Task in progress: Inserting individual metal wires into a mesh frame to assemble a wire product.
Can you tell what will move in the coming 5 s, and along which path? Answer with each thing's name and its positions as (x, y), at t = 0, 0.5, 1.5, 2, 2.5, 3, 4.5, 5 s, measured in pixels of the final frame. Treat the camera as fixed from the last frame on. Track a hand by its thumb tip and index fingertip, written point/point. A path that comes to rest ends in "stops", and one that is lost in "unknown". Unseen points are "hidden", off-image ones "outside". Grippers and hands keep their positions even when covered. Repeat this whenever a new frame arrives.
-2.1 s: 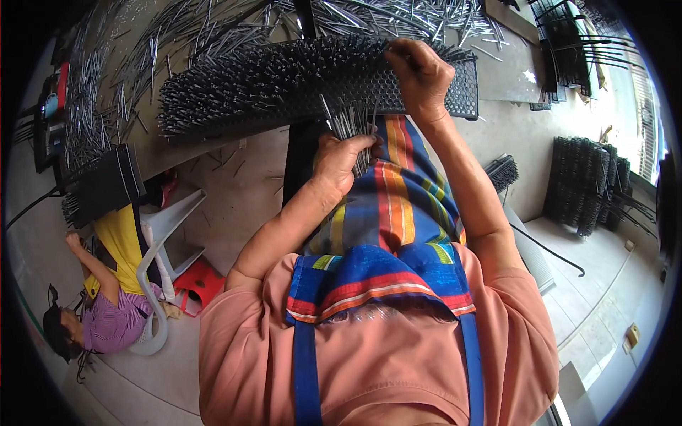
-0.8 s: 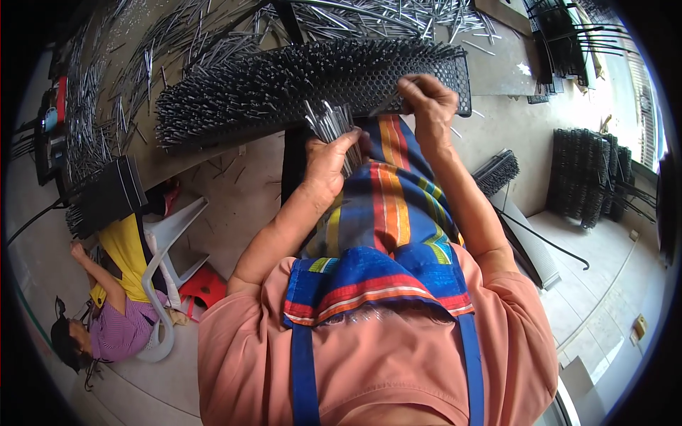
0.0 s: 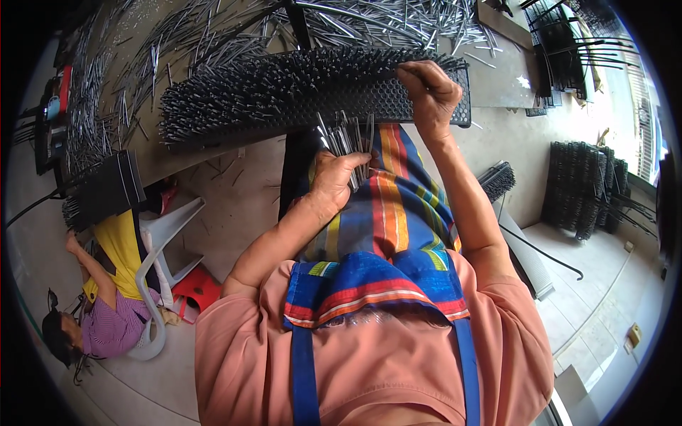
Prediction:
bundle of metal wires: (348, 145) (351, 140) (352, 164) (343, 151) (339, 150) (323, 153) (319, 147) (317, 146)
left hand: (365, 155)/(365, 142) (369, 150)/(370, 137) (367, 176)/(370, 161) (362, 161)/(365, 157) (357, 160)/(361, 149) (346, 161)/(346, 148) (343, 153)/(344, 143) (338, 152)/(340, 140)
right hand: (402, 74)/(402, 68) (387, 75)/(388, 68) (418, 76)/(418, 72) (403, 74)/(404, 66) (402, 92)/(404, 79) (367, 123)/(366, 123) (338, 87)/(337, 79) (333, 83)/(332, 75)

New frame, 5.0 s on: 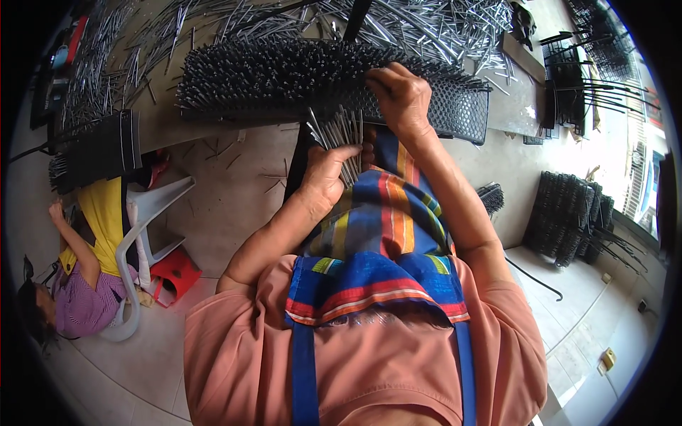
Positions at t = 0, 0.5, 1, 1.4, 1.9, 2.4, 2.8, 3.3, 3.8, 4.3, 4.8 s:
bundle of metal wires: (341, 138) (337, 138) (349, 139) (350, 137) (352, 131) (355, 157) (360, 143) (362, 137) (363, 133) (356, 133) (362, 135)
single metal wire: (360, 133) (378, 137) (392, 73) hidden hidden hidden hidden hidden hidden hidden hidden
single metal wire: hidden hidden hidden hidden hidden hidden hidden hidden hidden (407, 118) (407, 81)
left hand: (362, 148)/(364, 136) (364, 143)/(365, 133) (370, 147)/(372, 136) (371, 146)/(372, 137) (375, 138)/(375, 132) (372, 166)/(376, 157) (378, 153)/(380, 140) (381, 148)/(381, 140) (382, 143)/(383, 132) (378, 140)/(382, 131) (384, 144)/(386, 135)
right hand: (370, 80)/(372, 72) (384, 115)/(385, 119) (394, 79)/(399, 74) (390, 78)/(395, 73) (387, 86)/(387, 75) (417, 83)/(418, 82) (407, 84)/(409, 78) (403, 80)/(405, 74) (390, 84)/(387, 74) (413, 99)/(414, 102) (412, 83)/(417, 80)

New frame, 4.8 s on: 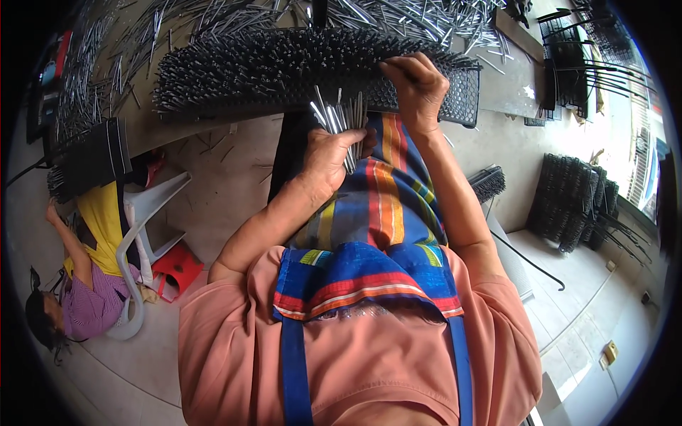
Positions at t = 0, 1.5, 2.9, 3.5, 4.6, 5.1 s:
bundle of metal wires: (341, 124) (351, 139) (316, 135) (318, 129) (334, 142) (330, 125)
left hand: (364, 132)/(367, 122) (369, 153)/(372, 143) (339, 140)/(341, 129) (344, 134)/(345, 121) (352, 145)/(358, 140) (352, 130)/(354, 123)
right hand: (391, 66)/(395, 61) (414, 67)/(418, 65) (357, 68)/(360, 65) (352, 97)/(358, 97) (377, 66)/(381, 62) (367, 70)/(370, 64)

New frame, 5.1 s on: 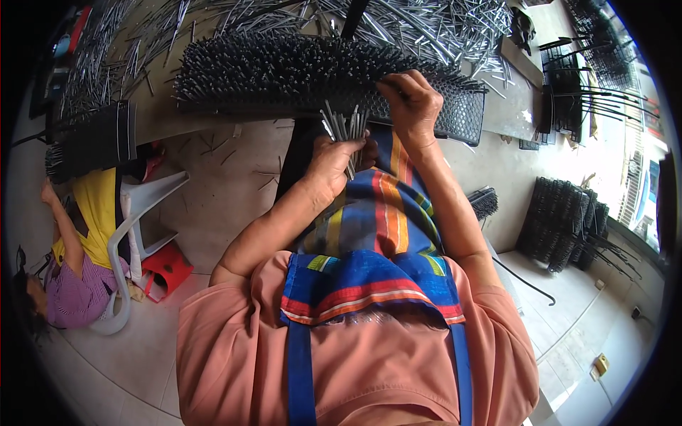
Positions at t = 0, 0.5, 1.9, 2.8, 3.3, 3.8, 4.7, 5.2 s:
bundle of metal wires: (345, 132) (345, 134) (356, 132) (363, 136) (355, 133) (364, 135) (361, 135) (358, 160)
left hand: (366, 139)/(369, 133) (364, 139)/(368, 131) (374, 135)/(378, 129) (390, 148)/(394, 140) (372, 136)/(377, 135) (381, 140)/(387, 137) (380, 140)/(385, 133) (370, 167)/(378, 162)
right hand: (387, 84)/(391, 78) (383, 88)/(384, 79) (398, 91)/(402, 87) (388, 129)/(392, 137) (431, 99)/(434, 98) (421, 87)/(425, 84) (403, 107)/(407, 107) (442, 102)/(444, 103)

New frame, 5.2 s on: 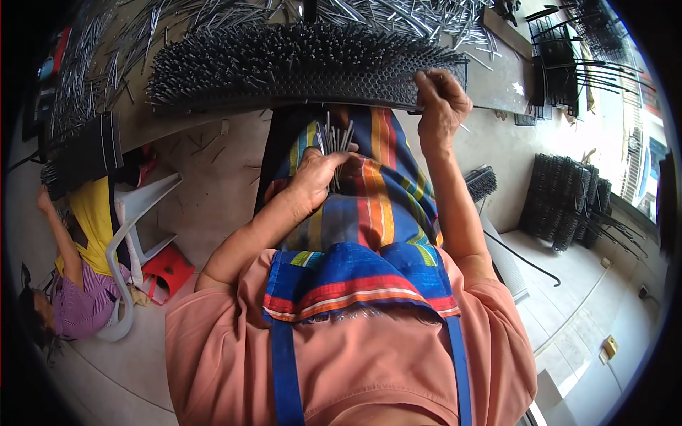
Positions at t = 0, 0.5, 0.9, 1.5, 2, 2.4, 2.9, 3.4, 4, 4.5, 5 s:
bundle of metal wires: (335, 145) (331, 138) (322, 132) (303, 137) (297, 134) (292, 123) (303, 117) (301, 128) (308, 122) stops
left hand: (347, 151)/(355, 145) (347, 148)/(352, 140) (342, 135)/(348, 127) (321, 141)/(328, 134) (314, 141)/(321, 135) (309, 117)/(315, 115) (319, 114)/(324, 110) (311, 129)/(314, 124) (322, 126)/(323, 116) (314, 136)/(318, 119) (323, 132)/(328, 121)
right hand: (416, 76)/(418, 76) (399, 65)/(403, 60) (380, 93)/(381, 83) (336, 84)/(337, 84) (316, 62)/(315, 54) (301, 68)/(304, 61) (336, 64)/(335, 56) (332, 51)/(332, 46) (329, 73)/(331, 57) (319, 86)/(329, 76) (351, 81)/(350, 84)

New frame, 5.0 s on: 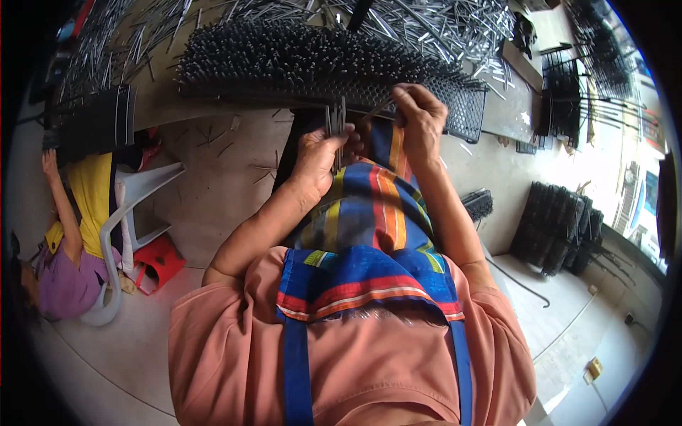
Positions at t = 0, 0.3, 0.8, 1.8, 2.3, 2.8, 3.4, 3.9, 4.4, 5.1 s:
bundle of metal wires: (337, 129) (349, 147) (344, 128) (355, 130) (364, 130) (366, 136) (371, 130) (368, 126) (377, 132) (371, 131)
single metal wire: (379, 106) (392, 72) hidden hidden hidden hidden hidden hidden hidden hidden
left hand: (352, 139)/(357, 129) (355, 163)/(362, 155) (355, 140)/(360, 129) (364, 137)/(371, 128) (370, 138)/(376, 128) (373, 138)/(380, 130) (377, 136)/(383, 127) (374, 129)/(379, 122) (385, 133)/(391, 126) (378, 135)/(388, 129)
right hand: (389, 95)/(387, 97) (395, 77)/(393, 71) (377, 83)/(378, 76) (407, 77)/(408, 73) (390, 82)/(391, 75) (380, 115)/(383, 118) (401, 87)/(404, 84) (395, 83)/(397, 76) (393, 109)/(394, 111) (408, 88)/(412, 83)

